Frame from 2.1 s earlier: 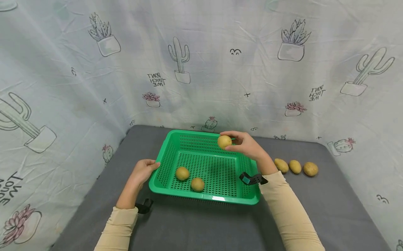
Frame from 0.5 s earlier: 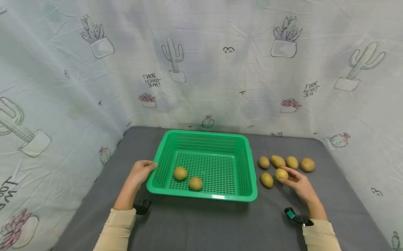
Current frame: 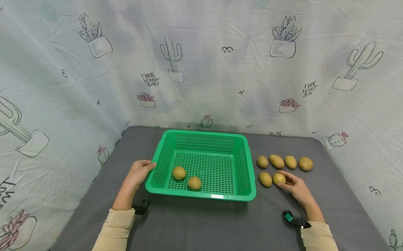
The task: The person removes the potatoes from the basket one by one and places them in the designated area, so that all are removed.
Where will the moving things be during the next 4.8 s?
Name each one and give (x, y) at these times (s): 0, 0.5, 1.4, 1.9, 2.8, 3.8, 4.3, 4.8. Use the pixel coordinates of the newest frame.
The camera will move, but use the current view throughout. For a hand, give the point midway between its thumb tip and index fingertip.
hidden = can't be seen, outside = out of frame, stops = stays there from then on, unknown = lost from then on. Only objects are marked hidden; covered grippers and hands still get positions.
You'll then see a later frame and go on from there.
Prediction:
right hand: (277, 178) (281, 178) (277, 165) (254, 154) (203, 143) (191, 170) (191, 179) (191, 184)

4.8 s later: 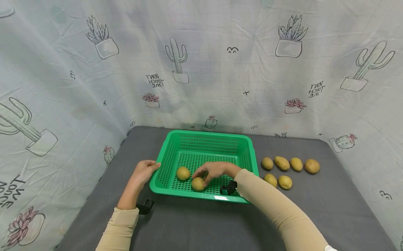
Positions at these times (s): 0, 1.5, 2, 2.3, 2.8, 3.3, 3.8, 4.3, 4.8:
yellow potato: (198, 184) (197, 174) (200, 160) (202, 154) (215, 147) (238, 144) (265, 149) (288, 163) (297, 176)
right hand: (195, 184) (193, 177) (196, 162) (199, 155) (212, 149) (237, 145) (265, 151) (288, 163) (298, 174)

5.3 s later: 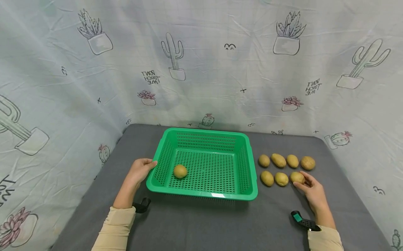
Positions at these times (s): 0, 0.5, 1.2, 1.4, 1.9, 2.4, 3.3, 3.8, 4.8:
right hand: (298, 177) (298, 178) (304, 177) (303, 176) (288, 170) (269, 165) (236, 141) (215, 138) (183, 147)

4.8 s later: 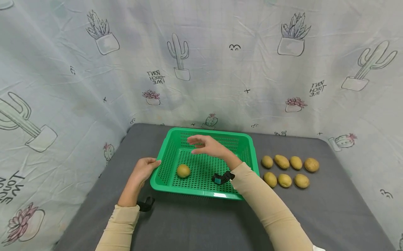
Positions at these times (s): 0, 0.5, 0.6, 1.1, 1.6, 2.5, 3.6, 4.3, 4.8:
yellow potato: (183, 171) (183, 171) (183, 171) (183, 171) (183, 171) (186, 169) (189, 154) (204, 144) (231, 143)
right hand: (187, 146) (184, 158) (183, 160) (179, 170) (178, 171) (180, 172) (183, 156) (199, 146) (227, 143)

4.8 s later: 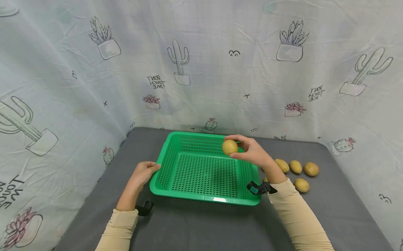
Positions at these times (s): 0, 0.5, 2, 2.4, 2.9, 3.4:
yellow potato: (230, 147) (269, 150) (313, 179) (318, 183) stops
right hand: (226, 148) (267, 149) (313, 176) (318, 181) (320, 183) (320, 184)

